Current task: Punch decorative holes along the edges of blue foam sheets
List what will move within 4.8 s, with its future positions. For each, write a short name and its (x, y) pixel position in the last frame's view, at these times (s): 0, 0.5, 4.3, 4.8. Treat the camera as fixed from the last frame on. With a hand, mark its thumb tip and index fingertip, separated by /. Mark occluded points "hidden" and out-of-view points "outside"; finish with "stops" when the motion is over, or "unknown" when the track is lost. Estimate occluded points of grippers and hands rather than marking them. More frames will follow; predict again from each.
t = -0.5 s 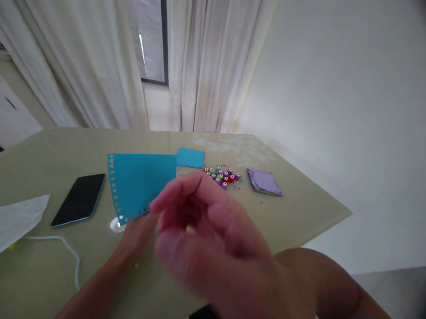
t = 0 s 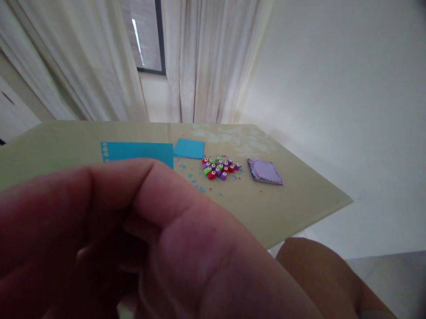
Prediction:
red craft punch: (212, 175) hidden (186, 191) (186, 190)

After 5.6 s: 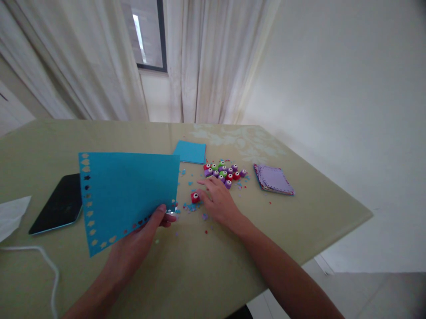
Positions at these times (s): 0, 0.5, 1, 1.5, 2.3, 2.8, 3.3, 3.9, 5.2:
blue sheet with punched edges: (129, 195) (125, 194) (115, 193) (132, 192) (143, 192) (145, 191) (151, 192) (151, 195) (133, 192)
green craft punch: (210, 185) (211, 193) (198, 199) (192, 193) (187, 201) stops
purple craft punch: (221, 179) (221, 179) (221, 179) (221, 179) (221, 179) (221, 179) (221, 179) (221, 179) (212, 183)
left hand: (165, 205)/(169, 220) (167, 205)/(166, 214) (162, 202)/(163, 214) (169, 206)/(167, 220) (171, 218)/(171, 221) (172, 216)/(171, 221) (177, 213)/(175, 219) (178, 215)/(174, 216) (167, 205)/(165, 221)
right hand: (198, 190)/(195, 183) (210, 196)/(207, 192) (190, 204)/(193, 199) (191, 197)/(186, 187) (180, 214)/(182, 199) (181, 219)/(181, 202) (181, 209)/(183, 204) (176, 213)/(183, 206) (212, 186)/(208, 181)

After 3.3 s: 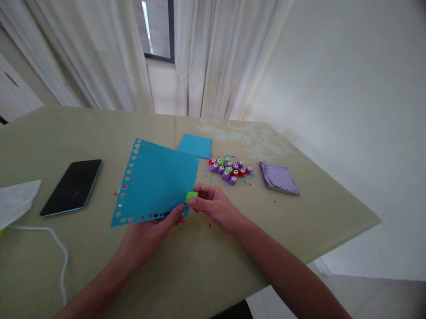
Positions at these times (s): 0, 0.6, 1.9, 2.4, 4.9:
blue sheet with punched edges: (157, 183) (157, 187) (139, 182) (145, 183) (152, 184)
purple craft punch: (226, 175) (226, 175) (218, 178) (192, 191) (200, 186)
left hand: (183, 205)/(180, 211) (183, 207)/(179, 209) (173, 197)/(170, 213) (177, 201)/(174, 213) (179, 205)/(174, 213)
right hand: (187, 201)/(188, 197) (182, 206)/(188, 199) (217, 181)/(213, 176) (188, 198)/(188, 185) (195, 193)/(196, 182)

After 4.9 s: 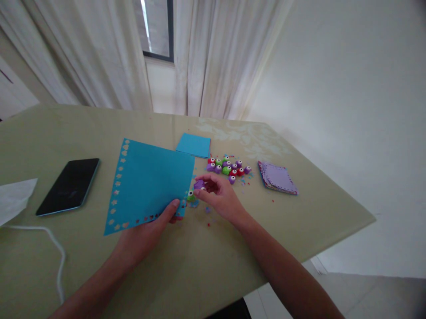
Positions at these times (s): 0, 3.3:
purple craft punch: (199, 185) (196, 193)
purple craft punch: (232, 179) (207, 183)

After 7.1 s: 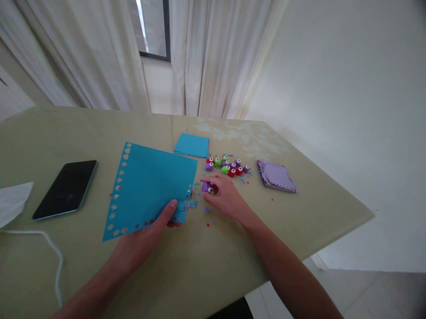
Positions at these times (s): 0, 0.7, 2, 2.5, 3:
purple craft punch: (208, 188) (197, 191) hidden hidden hidden
green craft punch: (225, 169) (223, 175) (197, 188) stops
left hand: (171, 202)/(169, 204) (164, 198)/(164, 199) (168, 200)/(163, 185) stops
right hand: (204, 193)/(198, 181) (228, 177)/(221, 171) (198, 181)/(197, 188) stops

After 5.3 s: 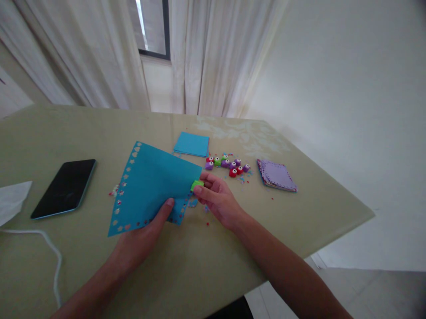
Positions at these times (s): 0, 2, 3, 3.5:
blue sheet with punched edges: (154, 187) (158, 189) (162, 190) (164, 189)
red craft punch: (233, 173) (204, 185) (201, 182) (200, 184)
left hand: (169, 198)/(161, 182) (168, 208)/(168, 190) (155, 217)/(170, 210) (156, 219)/(170, 209)
right hand: (194, 187)/(194, 179) (194, 196)/(204, 181) (200, 185)/(200, 179) (199, 186)/(197, 185)

